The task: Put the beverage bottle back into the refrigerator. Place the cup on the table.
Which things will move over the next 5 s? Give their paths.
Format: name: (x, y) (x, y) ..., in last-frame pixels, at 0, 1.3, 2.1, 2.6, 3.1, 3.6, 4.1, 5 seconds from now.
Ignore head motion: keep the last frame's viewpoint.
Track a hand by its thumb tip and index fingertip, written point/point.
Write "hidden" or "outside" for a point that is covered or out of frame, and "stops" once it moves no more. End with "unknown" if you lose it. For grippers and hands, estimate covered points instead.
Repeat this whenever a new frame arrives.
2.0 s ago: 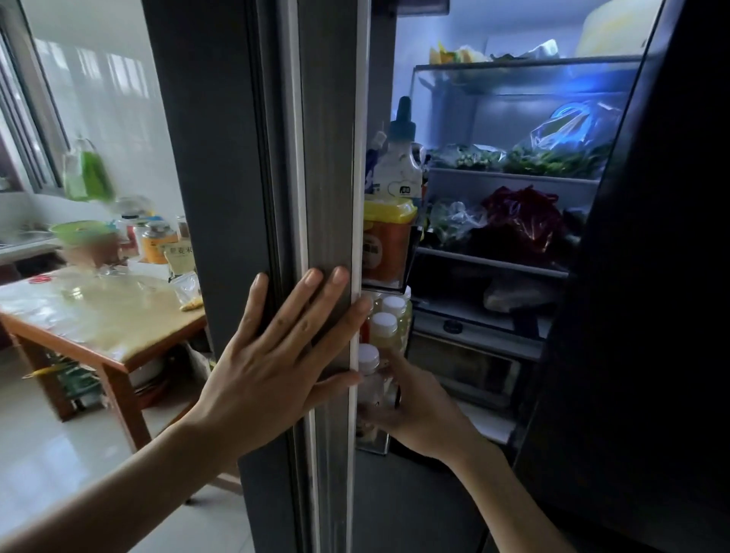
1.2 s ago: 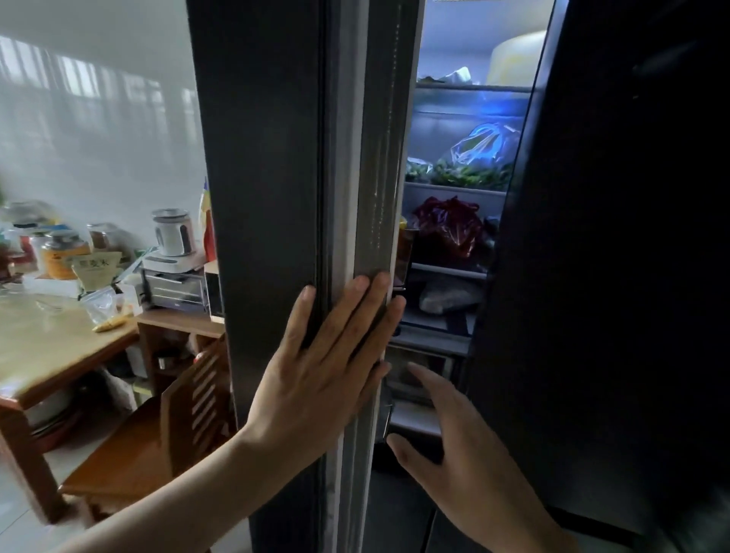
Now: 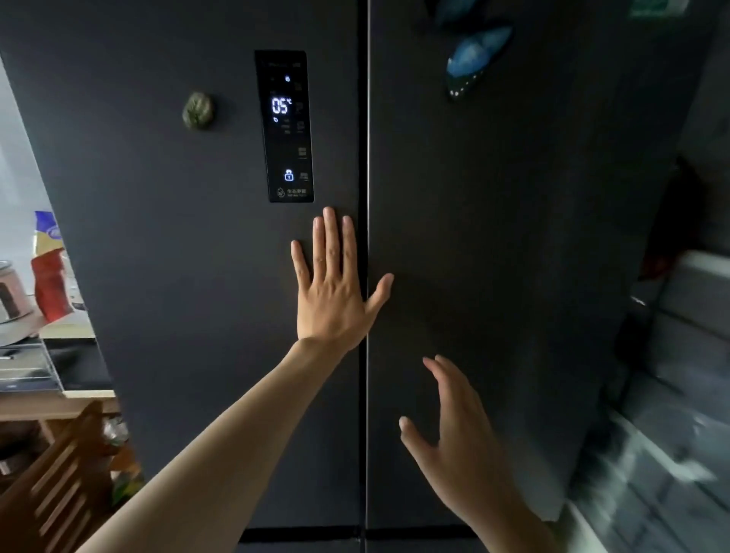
dark refrigerator door with display: (217, 262) (190, 284) hidden hidden hidden hidden hidden hidden
left hand: (388, 274)/(339, 222) outside unknown
right hand: (401, 417)/(426, 352) (174, 475)/(210, 410) unknown

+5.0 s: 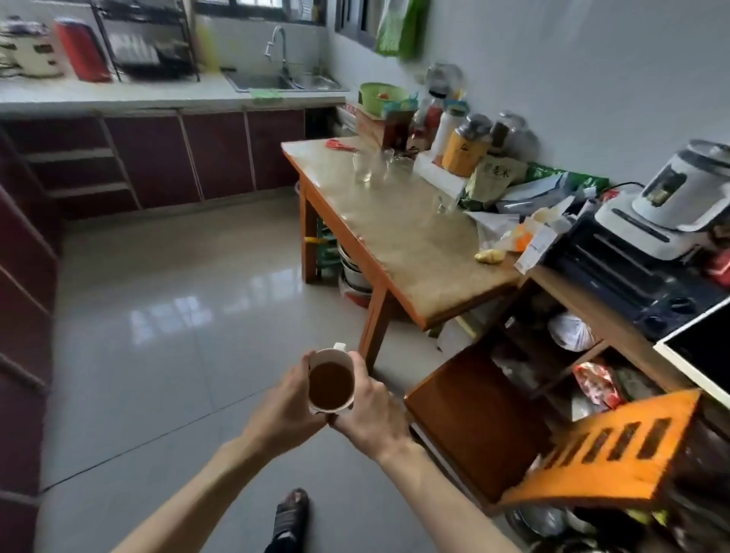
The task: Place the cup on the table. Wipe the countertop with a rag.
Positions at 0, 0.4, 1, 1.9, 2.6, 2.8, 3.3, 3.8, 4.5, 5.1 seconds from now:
white cup of tea: (331, 383) (395, 298) (431, 260) (438, 262) (446, 259) (446, 259) hidden hidden hidden hidden
left hand: (340, 413)/(330, 358) (396, 307)/(399, 268) (428, 259)/(432, 238) (438, 256)/(442, 236) (413, 237)/(408, 207) (366, 253)/(350, 224) (220, 423)/(177, 417) outside unknown
right hand: (324, 403)/(350, 342) (385, 306)/(409, 270) (429, 258)/(446, 238) (432, 258)/(454, 244) (421, 217)/(423, 210) (375, 243)/(372, 235) (241, 384)/(222, 373) outside outside outside

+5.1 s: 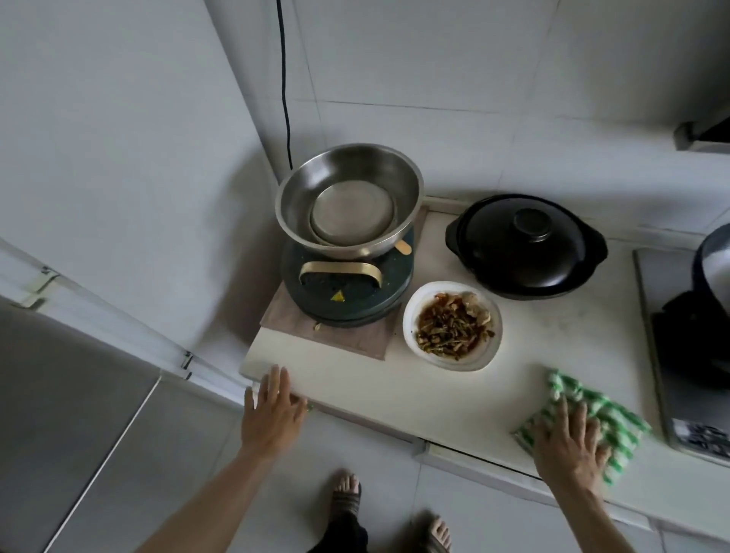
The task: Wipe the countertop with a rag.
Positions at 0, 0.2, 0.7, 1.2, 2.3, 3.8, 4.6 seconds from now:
green and white striped rag: (584, 424) (581, 421) (519, 428) (384, 385) (377, 377) (380, 389) (355, 374)
left hand: (306, 399)/(281, 387) (311, 410)/(286, 379) (308, 432)/(289, 379) (305, 438)/(286, 378) (300, 440)/(284, 378) (293, 427)/(275, 378) (293, 402)/(288, 353)
right hand: (539, 423)/(565, 400) (536, 419)/(562, 398) (475, 436)/(495, 407) (342, 397)/(356, 379) (341, 393)/(349, 369) (342, 411)/(354, 381) (327, 402)/(337, 370)

